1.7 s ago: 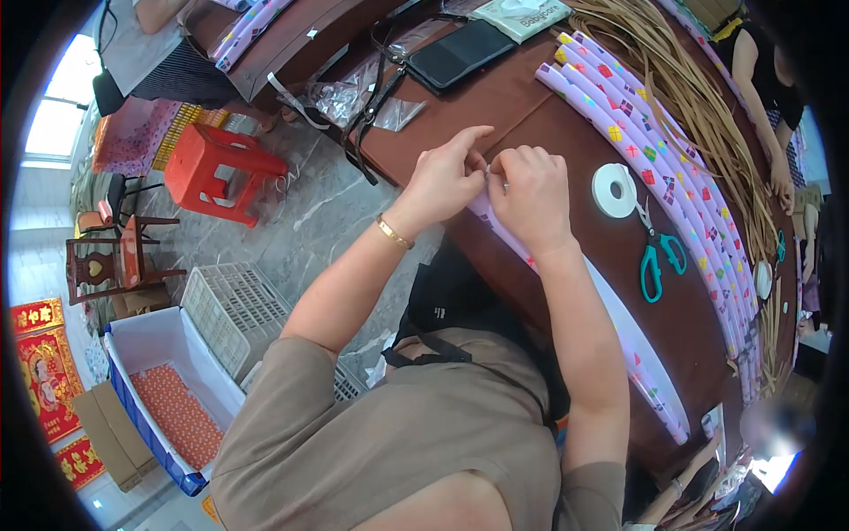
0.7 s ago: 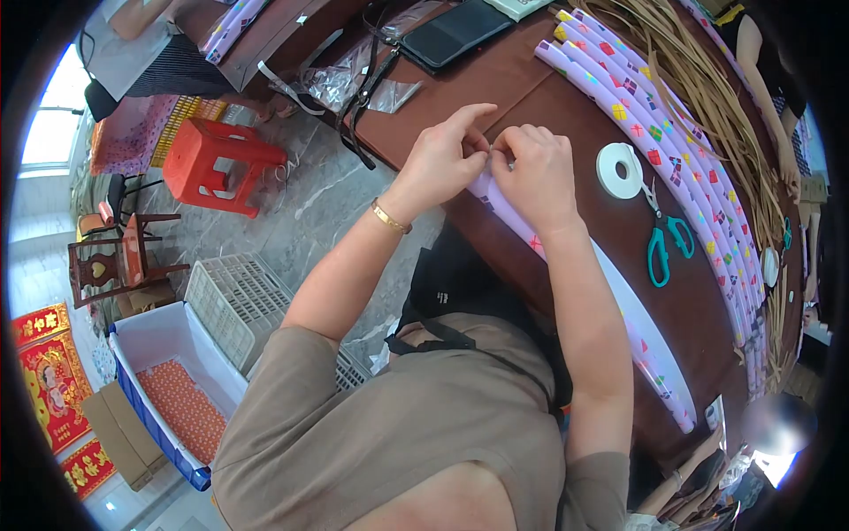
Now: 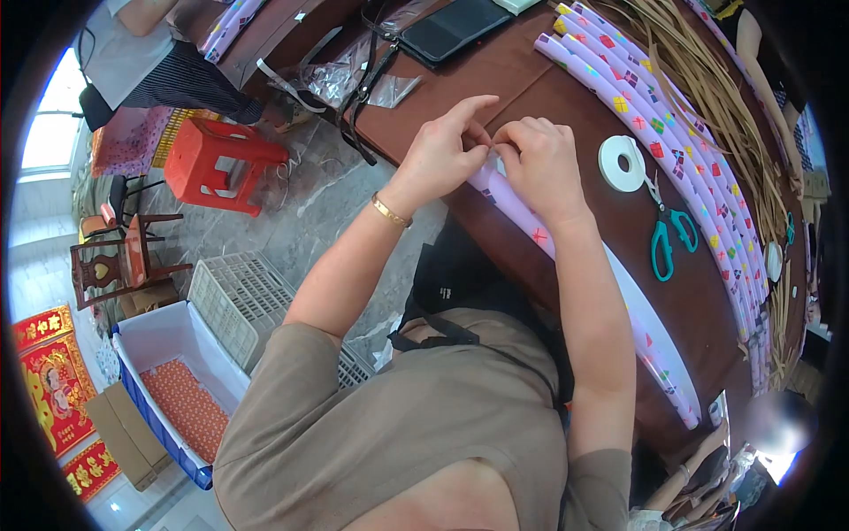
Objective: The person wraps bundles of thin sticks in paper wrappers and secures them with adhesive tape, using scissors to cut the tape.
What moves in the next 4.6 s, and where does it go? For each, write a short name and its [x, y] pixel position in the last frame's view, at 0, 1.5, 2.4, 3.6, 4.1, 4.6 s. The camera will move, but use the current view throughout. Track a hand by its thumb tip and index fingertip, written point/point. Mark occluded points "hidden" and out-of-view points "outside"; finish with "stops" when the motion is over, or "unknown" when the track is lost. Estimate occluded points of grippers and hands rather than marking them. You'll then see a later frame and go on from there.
purple patterned wrapping paper roll: [610, 281] [612, 284] [565, 248] [620, 308] stops
white tape roll: [622, 163] [622, 163] [622, 163] [634, 174] [615, 157] [666, 241]
small white tape strip: [500, 163] [518, 129] [541, 111] hidden hidden hidden
left hand: [482, 150]/[493, 99] [493, 130]/[499, 99] [506, 185]/[509, 166] [621, 192]/[652, 153] [602, 174]/[639, 126] [672, 270]/[659, 194]
right hand: [503, 146]/[504, 145] [526, 123]/[531, 125] [552, 109]/[550, 110] [650, 245]/[671, 243] [664, 252]/[681, 255] [643, 275]/[674, 240]

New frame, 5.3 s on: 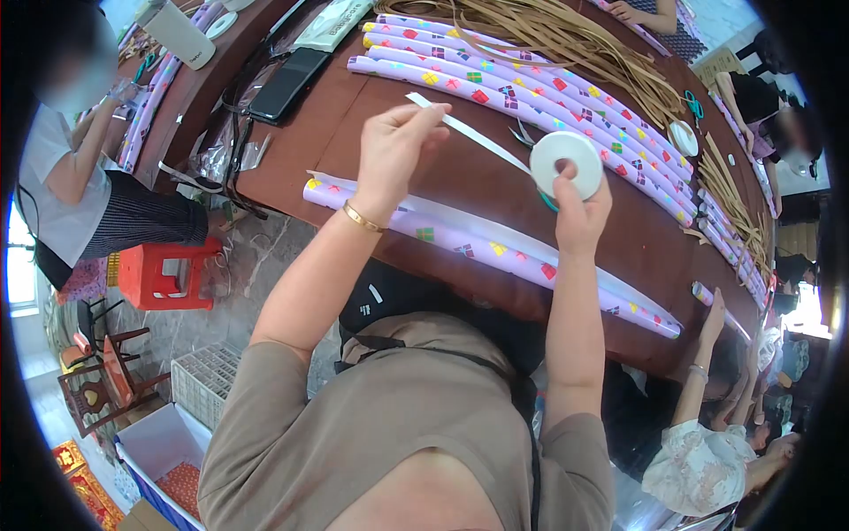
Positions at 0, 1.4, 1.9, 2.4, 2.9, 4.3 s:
purple patterned wrapping paper roll: [497, 247] [497, 247] [478, 243] [471, 237] [454, 245] [446, 244]
white tape roll: [566, 166] [525, 158] [555, 152] [465, 151] [350, 165] [386, 166]
left hand: [439, 106]/[448, 110] [526, 171]/[516, 160] [375, 204]/[368, 199] [381, 209]/[358, 182] [365, 200]/[354, 186] [356, 193]/[342, 177]
right hand: [551, 180]/[558, 154] [503, 184]/[530, 159] [557, 170]/[551, 137] [485, 140]/[472, 146] [349, 167]/[363, 158] [394, 176]/[402, 163]

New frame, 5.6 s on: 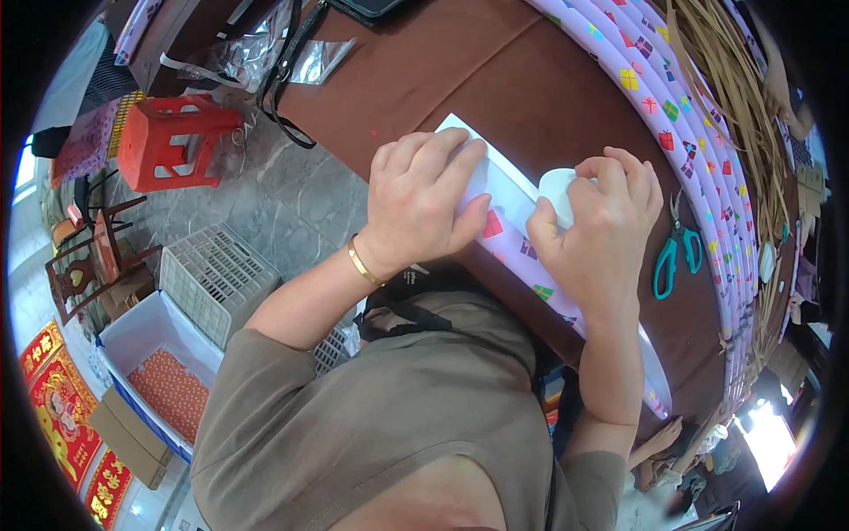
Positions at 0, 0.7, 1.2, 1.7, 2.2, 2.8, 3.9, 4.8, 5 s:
purple patterned wrapping paper roll: [552, 289] [557, 298] [564, 290] [559, 288] [557, 285] [575, 292] [597, 305] [589, 302] [589, 300]
white tape roll: [558, 194] [558, 195] [594, 242] [587, 238] [584, 237] [610, 254] [643, 291] [609, 274] [614, 276]
left hand: [480, 200]/[478, 145] [483, 202]/[495, 160] [482, 200]/[495, 162] [496, 212]/[494, 161] [517, 219]/[529, 180] [514, 244]/[520, 194] [544, 255]/[571, 220] [553, 271]/[571, 232] [558, 298]/[586, 263]
right hand: [555, 206]/[575, 194] [551, 204]/[576, 192] [584, 230]/[616, 235] [580, 226]/[608, 230] [576, 226]/[605, 228] [599, 250]/[631, 255] [628, 271]/[650, 285] [605, 265]/[628, 270] [609, 265]/[633, 274]

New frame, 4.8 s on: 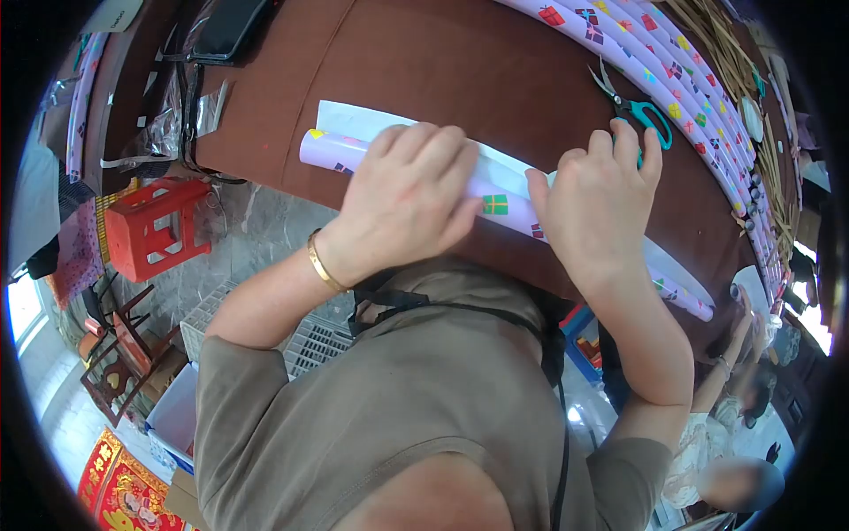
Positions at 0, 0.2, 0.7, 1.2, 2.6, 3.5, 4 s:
purple patterned wrapping paper roll: [529, 215] [534, 214] [544, 220] [568, 222] [551, 228] [577, 237] [577, 237]
white tape roll: [552, 179] [557, 178] [575, 184] [642, 232] [602, 219] [670, 262] [667, 258]
left hand: [474, 197]/[471, 148] [499, 224]/[509, 174] [496, 229]/[510, 172] [501, 227]/[508, 170] [473, 236]/[497, 188] [548, 256]/[577, 217] [548, 255]/[576, 216]
right hand: [542, 171]/[574, 167] [546, 169]/[580, 168] [560, 176]/[599, 178] [629, 223]/[659, 235] [589, 212]/[623, 213] [659, 256]/[682, 269] [656, 248]/[680, 254]

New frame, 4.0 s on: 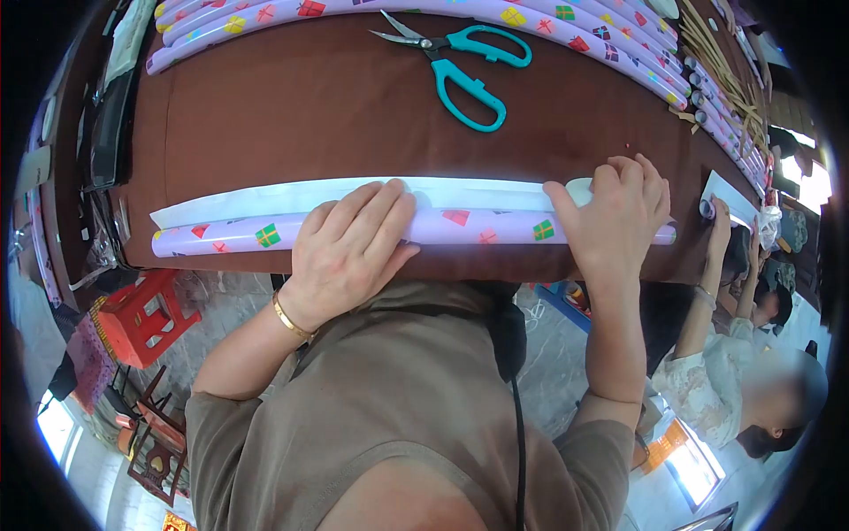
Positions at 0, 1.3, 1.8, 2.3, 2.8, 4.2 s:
purple patterned wrapping paper roll: [427, 215] [392, 235] [400, 226] [417, 232] [439, 236] [465, 230]
white tape roll: [581, 192] [626, 242] [620, 223] [617, 221] [651, 235] [665, 229]
left hand: [405, 245]/[408, 195] [481, 269]/[504, 227] [474, 264]/[500, 223] [513, 261]/[536, 224] [563, 257]/[587, 224] [580, 256]/[601, 226]
right hand: [560, 186]/[599, 181] [593, 234]/[628, 235] [599, 218]/[633, 220] [596, 214]/[629, 210] [631, 237]/[655, 237] [649, 222]/[674, 226]

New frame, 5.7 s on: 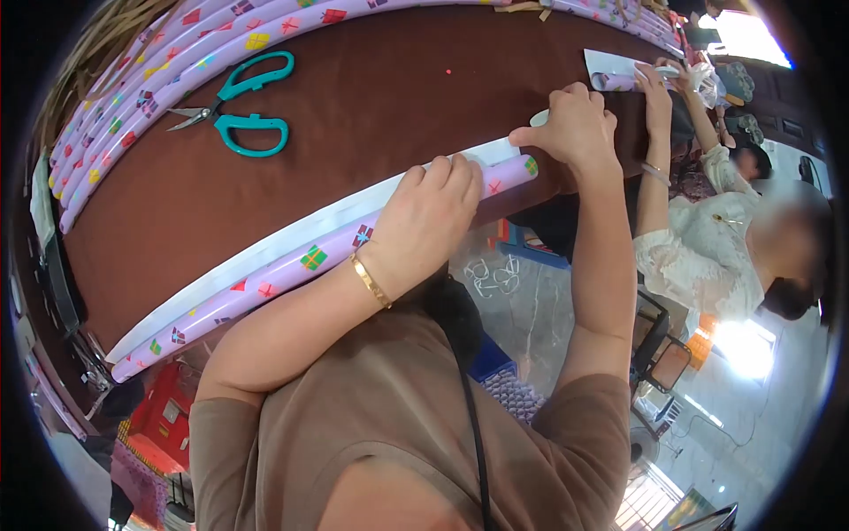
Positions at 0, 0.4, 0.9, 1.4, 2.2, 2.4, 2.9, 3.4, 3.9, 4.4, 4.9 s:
purple patterned wrapping paper roll: [299, 256] [272, 263] stops
white tape roll: [541, 121] [518, 103] stops
teal-handled scissors: [233, 109] [233, 109] [223, 112] [227, 105] [442, 113] [554, 169] [558, 177] [559, 177] [559, 175] [597, 127] [522, 100]
left hand: [461, 207]/[469, 166] [460, 207]/[461, 185] [483, 214]/[475, 193] [473, 205]/[472, 181] [464, 205]/[465, 186] [462, 203]/[465, 179] stops
right hand: [522, 136]/[559, 119] [429, 75]/[448, 55] [232, 142]/[243, 104] [237, 148]/[252, 87] [444, 139]/[487, 111] [563, 188]/[584, 176] [568, 192]/[585, 193] [570, 187]/[582, 194] [570, 181]/[585, 191] [590, 159]/[610, 137] [528, 118]/[535, 91]

